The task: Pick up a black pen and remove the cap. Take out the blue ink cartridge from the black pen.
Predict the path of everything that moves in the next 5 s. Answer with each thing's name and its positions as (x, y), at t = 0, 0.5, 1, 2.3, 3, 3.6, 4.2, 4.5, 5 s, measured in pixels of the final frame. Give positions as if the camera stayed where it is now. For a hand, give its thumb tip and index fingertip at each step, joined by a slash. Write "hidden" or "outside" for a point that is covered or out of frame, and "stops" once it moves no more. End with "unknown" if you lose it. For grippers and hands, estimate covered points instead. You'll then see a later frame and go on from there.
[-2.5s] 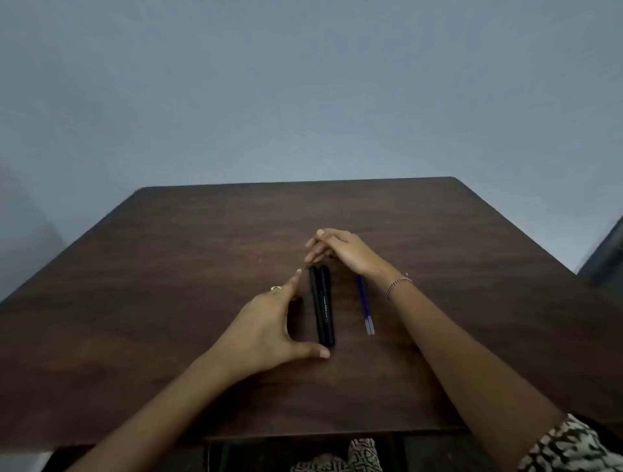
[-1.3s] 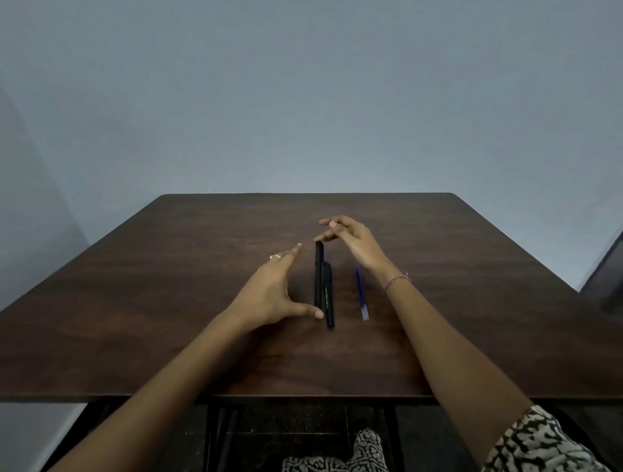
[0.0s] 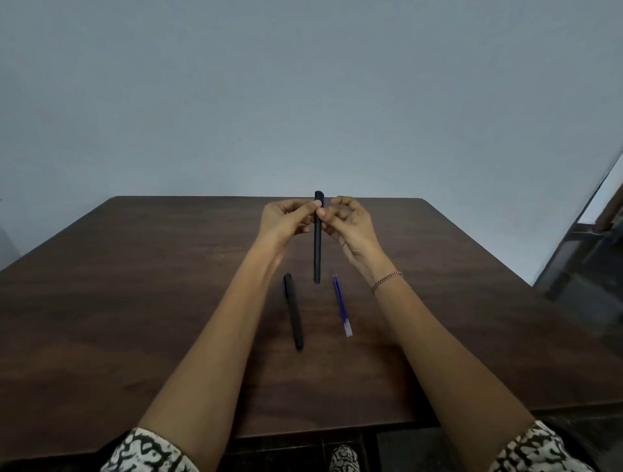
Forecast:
black pen barrel: (317, 249) (309, 235) (300, 240) (308, 237) (300, 243) (296, 250) (292, 242) (293, 241) (293, 246)
black pen cap: (319, 202) (295, 192) (284, 190) (263, 242) (268, 264) stops
blue and black pen tip section: hidden hidden hidden (310, 200) (300, 201) (287, 206) (285, 196) (289, 193) (282, 201)
left hand: (319, 203)/(317, 207) (290, 193)/(303, 191) (288, 194)/(294, 199) (266, 238)/(258, 240) (271, 206)/(278, 210) (293, 204)/(293, 200) (289, 200)/(288, 190) (288, 201)/(290, 190) (288, 198)/(284, 192)
right hand: (319, 210)/(331, 202) (303, 216)/(294, 229) (292, 216)/(288, 226) (307, 216)/(292, 221) (298, 219)/(285, 226) (285, 231)/(283, 240) (287, 230)/(280, 227) (286, 231)/(281, 227) (284, 237)/(285, 233)

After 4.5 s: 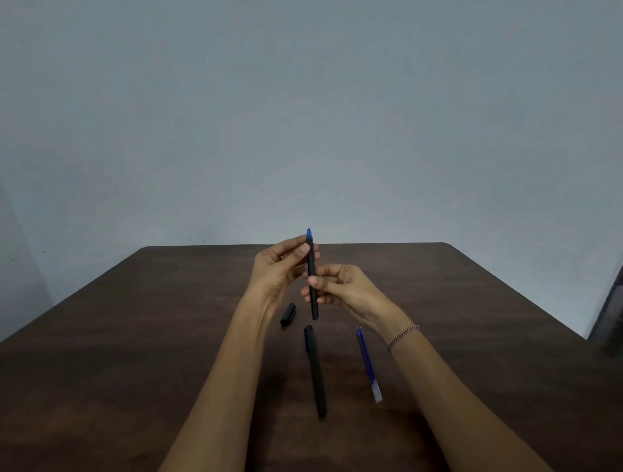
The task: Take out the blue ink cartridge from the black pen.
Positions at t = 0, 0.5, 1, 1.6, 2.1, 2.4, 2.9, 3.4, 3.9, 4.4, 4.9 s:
black pen barrel: (313, 291) (314, 296) (317, 295) (321, 293) (318, 299) (319, 300) (320, 286) (320, 283) (318, 285) (316, 292) (312, 304)
blue and black pen tip section: (310, 242) (303, 250) (302, 251) (300, 251) (282, 243) (273, 242) (264, 269) (265, 317) (263, 322) stops
blue ink cartridge: hidden hidden hidden hidden (298, 264) (299, 263) (308, 249) (314, 242) (310, 244) (306, 256) (296, 265)
left hand: (309, 249)/(310, 239) (309, 247)/(304, 241) (308, 249)/(302, 241) (301, 248)/(307, 241) (285, 237)/(282, 234) (273, 234)/(271, 233) (269, 261)/(259, 256) (270, 302)/(260, 303) (283, 246)/(280, 246) (309, 258)/(306, 260) (293, 251)/(291, 253)
right hand: (307, 280)/(302, 276) (304, 286)/(305, 282) (304, 287)/(308, 281) (303, 291)/(306, 263) (300, 295)/(302, 271) (302, 295)/(303, 271) (306, 286)/(312, 262) (307, 279)/(315, 266) (306, 282)/(313, 273) (301, 287)/(308, 280) (299, 299)/(304, 293)

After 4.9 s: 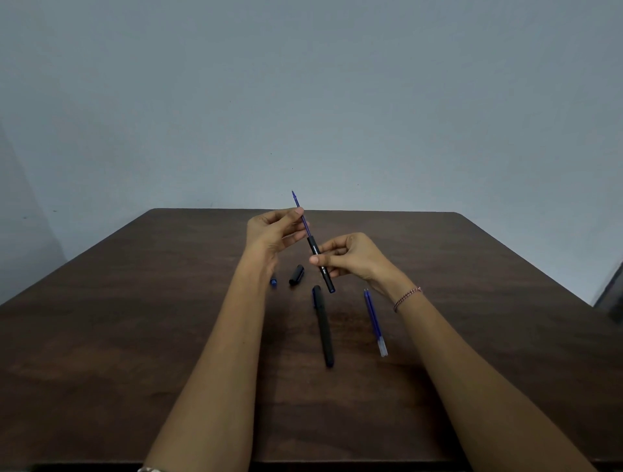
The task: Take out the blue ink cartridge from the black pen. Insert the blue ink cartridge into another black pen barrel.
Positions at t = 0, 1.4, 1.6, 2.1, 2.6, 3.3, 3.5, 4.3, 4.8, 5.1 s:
black pen barrel: (321, 265) (325, 259) (326, 257) (329, 253) (340, 236) (331, 235) (330, 241) (335, 242) (338, 244) (339, 248)
blue ink cartridge: (306, 225) (220, 276) (209, 297) (208, 314) stops
blue ink cartridge: (377, 322) (377, 322) (377, 322) (377, 322) (377, 322) (377, 322) (377, 322) (403, 320) (394, 280) (391, 222)
left hand: (303, 211)/(301, 214) (230, 261)/(222, 262) (222, 278)/(212, 282) (219, 295)/(208, 295) (327, 236)/(321, 235) (334, 245)/(327, 237) (335, 249)/(327, 241) (339, 250)/(333, 242) (342, 253)/(337, 245) (341, 256)/(337, 248)
right hand: (309, 259)/(313, 254) (315, 251)/(318, 250) (317, 248)/(321, 248) (319, 245)/(326, 240) (334, 232)/(343, 225) (372, 283)/(387, 283) (366, 291)/(378, 289) (385, 298)/(399, 298) (388, 250)/(396, 257) (403, 206)/(407, 206)

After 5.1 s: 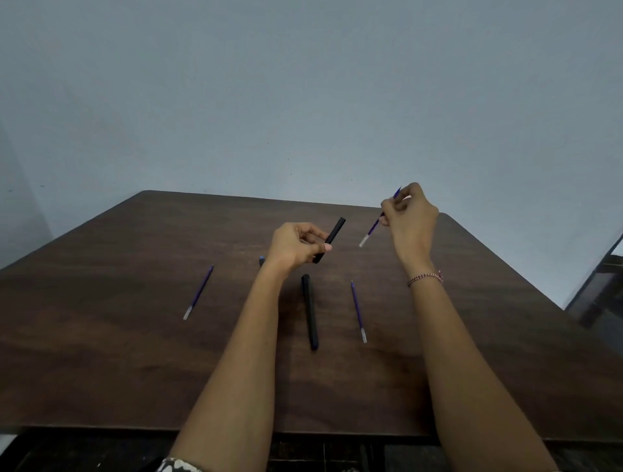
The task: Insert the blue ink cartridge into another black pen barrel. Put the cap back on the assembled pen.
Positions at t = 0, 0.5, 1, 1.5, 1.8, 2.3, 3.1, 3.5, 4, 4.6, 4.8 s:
black pen barrel: (329, 239) (326, 241) (326, 237) (323, 230) (297, 220) (265, 205) (296, 228) (304, 235) stops
blue and black pen tip section: (262, 261) (262, 261) (262, 261) (262, 261) (262, 261) (262, 261) (346, 208) (365, 196) stops
blue ink cartridge: (381, 217) (378, 199) (357, 211) (347, 208) (314, 195) (270, 172) (317, 201) (333, 216) stops
left hand: (331, 248)/(328, 239) (327, 249)/(326, 239) (326, 245)/(327, 235) (322, 237)/(324, 226) (296, 227)/(294, 218) (266, 215)/(261, 206) (296, 235)/(295, 228) (304, 241)/(304, 233) stops
right hand: (392, 203)/(397, 203) (400, 188)/(405, 193) (375, 194)/(378, 198) (349, 205)/(352, 208) (336, 207)/(335, 212) (260, 252)/(269, 240) (349, 205)/(350, 200) (370, 195)/(374, 186) (365, 199)/(370, 188) stops

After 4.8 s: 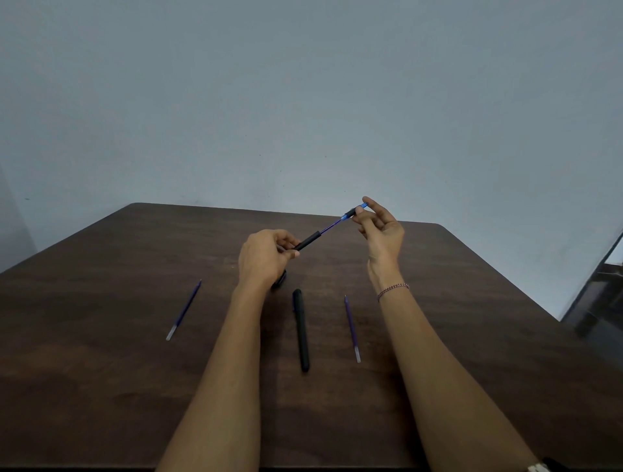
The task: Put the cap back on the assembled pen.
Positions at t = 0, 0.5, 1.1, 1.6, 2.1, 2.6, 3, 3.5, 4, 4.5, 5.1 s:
black pen barrel: (300, 246) (303, 243) (303, 244) (307, 248) (307, 249) (310, 255) stops
blue and black pen tip section: (354, 211) (336, 220) (334, 221) (335, 224) (329, 222) (331, 224) (332, 226) (333, 227) (334, 225) (331, 221) (330, 220)
left hand: (299, 253)/(300, 244) (299, 248)/(301, 238) (298, 248)/(303, 238) (302, 253)/(306, 243) (305, 256)/(303, 246) (313, 263)/(310, 252) (315, 267)/(311, 254) stops
right hand: (358, 211)/(362, 201) (340, 217)/(343, 207) (338, 220)/(341, 211) (334, 225)/(331, 218) (342, 224)/(333, 213) (336, 224)/(331, 211) (341, 219)/(330, 211) (340, 219)/(328, 212) (337, 219)/(327, 213) (336, 221)/(327, 213) (330, 224)/(325, 215)

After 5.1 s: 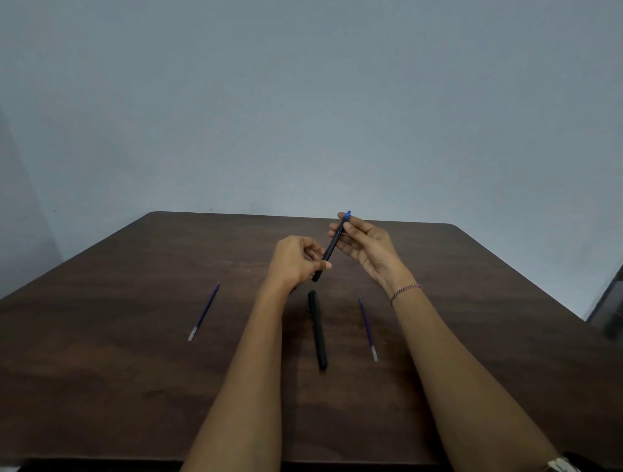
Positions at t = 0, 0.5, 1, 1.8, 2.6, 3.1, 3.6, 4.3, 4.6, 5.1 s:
black pen barrel: (326, 257) (327, 257) (327, 257) (326, 258) (284, 241) (296, 244) (312, 253) (323, 257) (323, 257) (319, 254)
black pen cap: (294, 286) (294, 286) (294, 286) (294, 286) (294, 286) (308, 275) (348, 241) (366, 218) (359, 221) (343, 223)
blue and black pen tip section: (344, 222) (345, 221) (346, 221) (344, 224) (291, 212) (307, 215) (328, 222) (344, 232) hidden hidden
left hand: (333, 266)/(326, 255) (333, 266)/(327, 255) (333, 265)/(327, 254) (332, 266)/(326, 255) (286, 248)/(277, 243) (299, 251)/(290, 244) (317, 259)/(309, 252) (323, 266)/(318, 256) (323, 266)/(320, 257) (322, 261)/(317, 252)
right hand: (343, 226)/(338, 217) (344, 225)/(342, 215) (345, 223)/(343, 212) (341, 226)/(342, 218) (304, 268)/(281, 265) (302, 275)/(309, 273) (342, 245)/(352, 229) (369, 217)/(373, 210) (362, 220)/(365, 211) (340, 225)/(348, 214)

